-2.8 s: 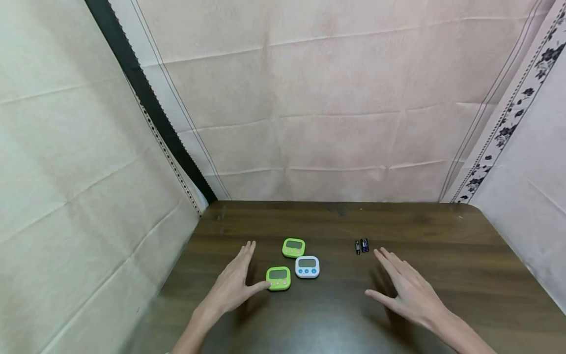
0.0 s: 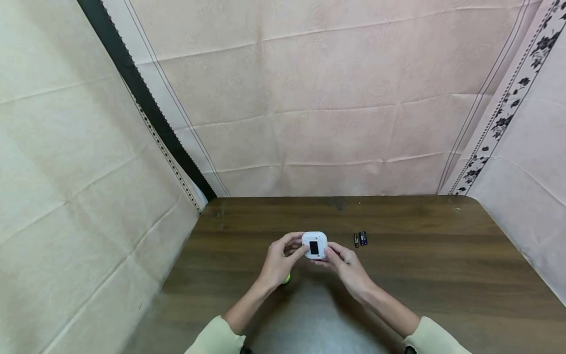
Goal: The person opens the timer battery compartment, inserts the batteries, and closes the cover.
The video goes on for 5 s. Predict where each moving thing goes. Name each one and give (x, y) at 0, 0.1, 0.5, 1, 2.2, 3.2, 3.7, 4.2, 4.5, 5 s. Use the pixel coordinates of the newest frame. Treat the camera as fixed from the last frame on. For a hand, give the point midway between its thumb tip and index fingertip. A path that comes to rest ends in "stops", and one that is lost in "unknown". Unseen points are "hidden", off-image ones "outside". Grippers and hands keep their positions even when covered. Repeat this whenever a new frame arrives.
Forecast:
white battery cover: (323, 246) (324, 246) (325, 247) (329, 248) (373, 249) (382, 264) stops
right hand: (318, 246) (320, 246) (326, 245) (325, 246) (369, 243) (375, 251) (365, 235) (363, 235) (365, 236) (359, 232)

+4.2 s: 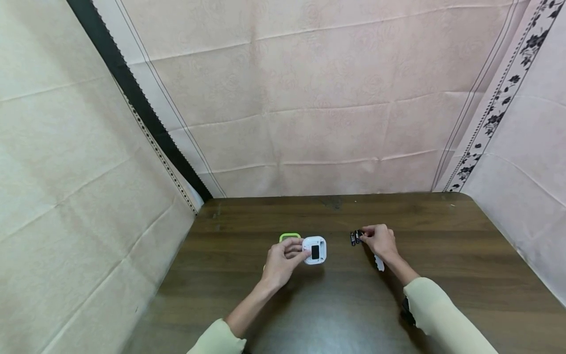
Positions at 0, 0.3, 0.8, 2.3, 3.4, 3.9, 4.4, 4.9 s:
white and blue digital timer: (314, 250) (313, 249) (313, 248) (313, 248) (317, 254) (318, 257) (320, 259) (322, 262)
black AAA battery: (361, 235) (360, 233) (358, 230) (321, 251) (327, 263) stops
left hand: (306, 248) (306, 248) (306, 246) (306, 246) (308, 253) (310, 254) (312, 257) (314, 259)
right hand: (359, 233) (362, 234) (356, 230) (321, 249) (326, 249) (327, 258) stops

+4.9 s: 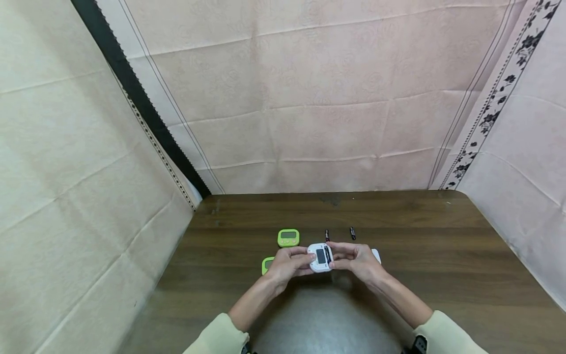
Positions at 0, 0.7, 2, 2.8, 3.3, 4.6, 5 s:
white battery cover: (377, 255) (377, 255) (375, 257) (367, 256) (334, 255) (327, 255) (325, 253)
right hand: (326, 253) (329, 248) (371, 259) (363, 253) (333, 249) (326, 251) (323, 254)

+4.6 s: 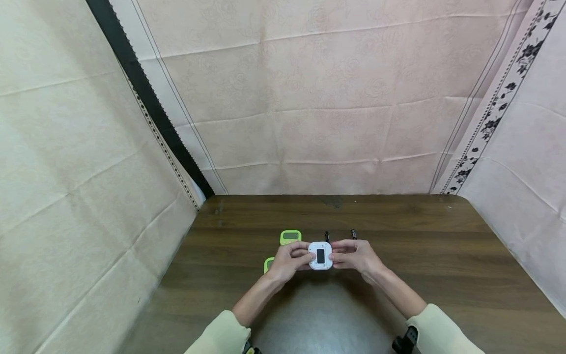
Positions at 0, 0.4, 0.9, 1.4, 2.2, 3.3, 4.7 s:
white and blue digital timer: (320, 256) (321, 252) (321, 248) (319, 244) (313, 239) (313, 242) hidden
green digital timer: (290, 237) (290, 237) (290, 237) (290, 237) hidden (288, 237) (321, 246)
left hand: (313, 252) (314, 246) (310, 241) (308, 241) (303, 234) (287, 236) (315, 239)
right hand: (328, 251) (325, 254) (315, 252) (320, 243) (336, 249) (335, 253) (323, 246)

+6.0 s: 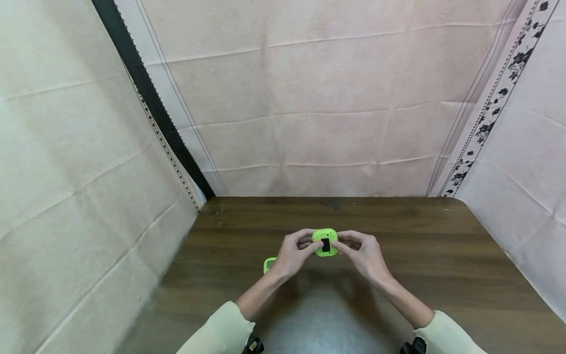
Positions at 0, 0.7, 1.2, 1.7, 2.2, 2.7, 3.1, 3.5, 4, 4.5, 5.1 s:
green digital timer: (325, 242) (329, 240) (330, 241) (329, 242) (321, 238) (317, 242) (311, 243) (308, 243) (310, 243) stops
green battery cover: (333, 241) (338, 240) (339, 240) (338, 241) (351, 235) (354, 258) stops
black AAA battery: (352, 234) (352, 234) (352, 234) (352, 234) (352, 234) (352, 234) (352, 234) (353, 234) (352, 235) (336, 237) (323, 245)
left hand: (321, 239) (326, 236) (326, 237) (325, 238) (317, 234) (312, 238) (306, 240) (303, 239) (304, 239) stops
right hand: (331, 240) (335, 237) (335, 237) (334, 239) (346, 234) (348, 254) (349, 245) (351, 233) (352, 235) (333, 238) (321, 244)

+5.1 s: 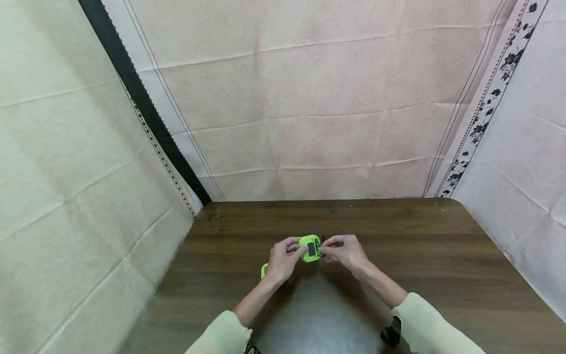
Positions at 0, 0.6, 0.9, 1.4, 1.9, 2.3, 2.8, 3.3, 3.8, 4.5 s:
green battery cover: (355, 261) (355, 261) (355, 261) (355, 261) (355, 261) (355, 261) (354, 260) (357, 259) (335, 251) (325, 254)
right hand: (319, 249) (317, 245) (317, 242) (318, 246) (322, 241) (349, 251) (351, 260) (351, 257) (333, 249) (324, 252)

